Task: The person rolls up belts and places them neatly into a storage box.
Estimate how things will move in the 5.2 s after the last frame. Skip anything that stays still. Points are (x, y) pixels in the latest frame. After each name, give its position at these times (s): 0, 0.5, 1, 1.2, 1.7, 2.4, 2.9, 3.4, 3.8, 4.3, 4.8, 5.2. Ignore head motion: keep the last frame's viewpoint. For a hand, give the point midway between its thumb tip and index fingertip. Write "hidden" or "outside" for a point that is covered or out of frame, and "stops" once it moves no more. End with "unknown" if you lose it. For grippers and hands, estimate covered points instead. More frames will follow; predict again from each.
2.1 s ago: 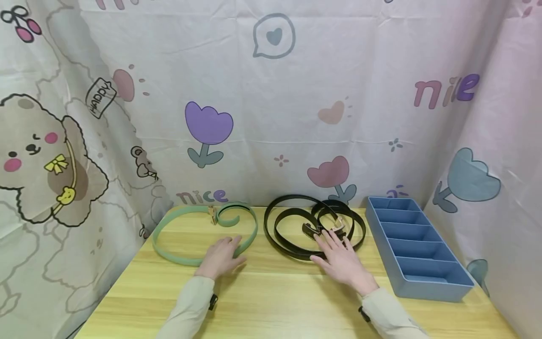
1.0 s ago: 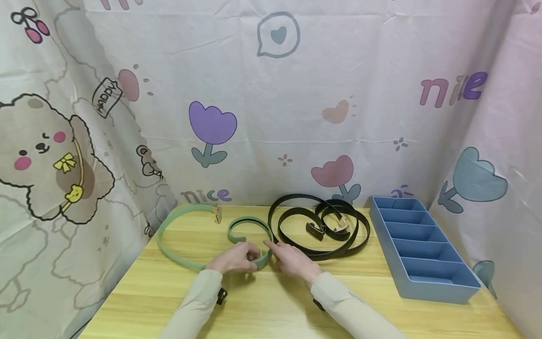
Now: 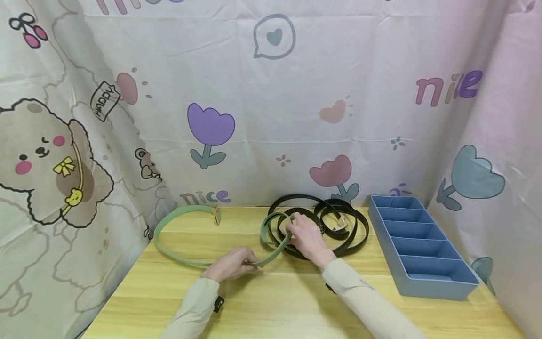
green belt with gold buckle: (198, 264) (218, 269) (226, 276) (228, 275) (234, 270) (237, 273) (241, 271) stops
left hand: (253, 274) (273, 283) (290, 279) (289, 287) (294, 270) (305, 278) (313, 278) (328, 284) (331, 279) (326, 281) (341, 286) (348, 289)
right hand: (282, 240) (310, 242) (328, 261) (342, 274) (357, 278) (331, 296) (323, 271) (335, 271) (343, 267) (352, 277) (352, 286) (349, 284)

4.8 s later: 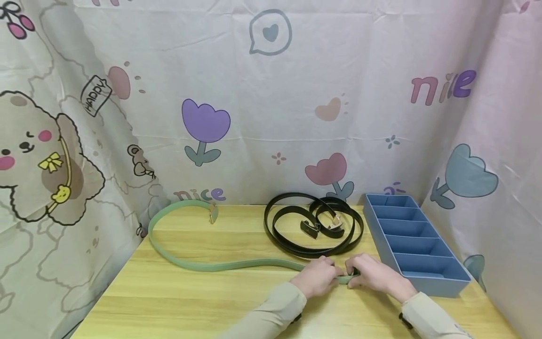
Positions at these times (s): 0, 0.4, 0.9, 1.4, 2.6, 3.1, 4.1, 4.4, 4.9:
left hand: (336, 285) (343, 288) (339, 282) (344, 276) (339, 283) (345, 283) (336, 285) stops

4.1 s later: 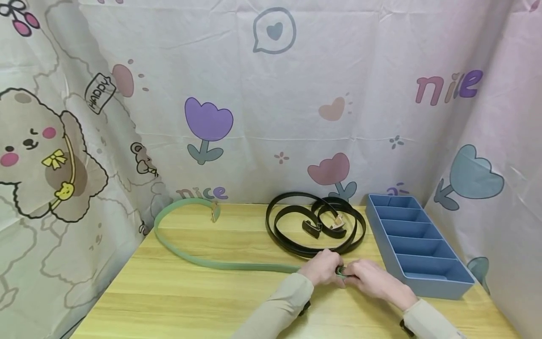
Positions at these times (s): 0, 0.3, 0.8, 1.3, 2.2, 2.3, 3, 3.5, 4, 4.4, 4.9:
left hand: (338, 286) (336, 286) (338, 283) (332, 287) (328, 285) (328, 285) (325, 286) (323, 288) (319, 289) (317, 288) (312, 287)
right hand: (343, 287) (345, 287) (339, 286) (336, 287) (338, 287) (336, 287) (330, 288) (328, 288) (326, 290) (322, 290) (319, 289)

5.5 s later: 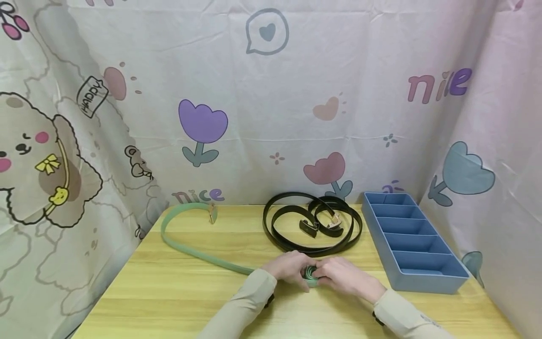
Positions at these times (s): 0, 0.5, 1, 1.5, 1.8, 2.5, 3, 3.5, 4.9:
left hand: (311, 286) (305, 286) (304, 284) (301, 283) (303, 284) (300, 285) (297, 287) stops
right hand: (313, 288) (310, 287) (306, 288) (307, 285) (305, 287) stops

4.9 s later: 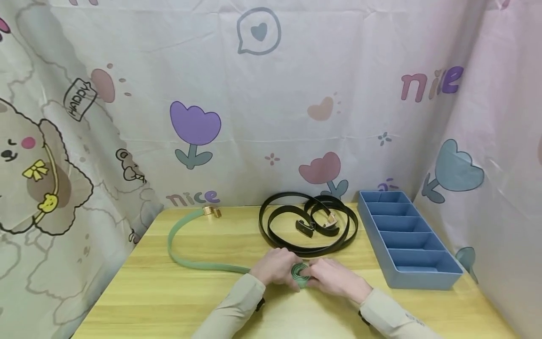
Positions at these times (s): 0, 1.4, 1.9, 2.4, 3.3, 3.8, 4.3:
green belt with gold buckle: (234, 268) (231, 272) (232, 269) (233, 269) (294, 276) stops

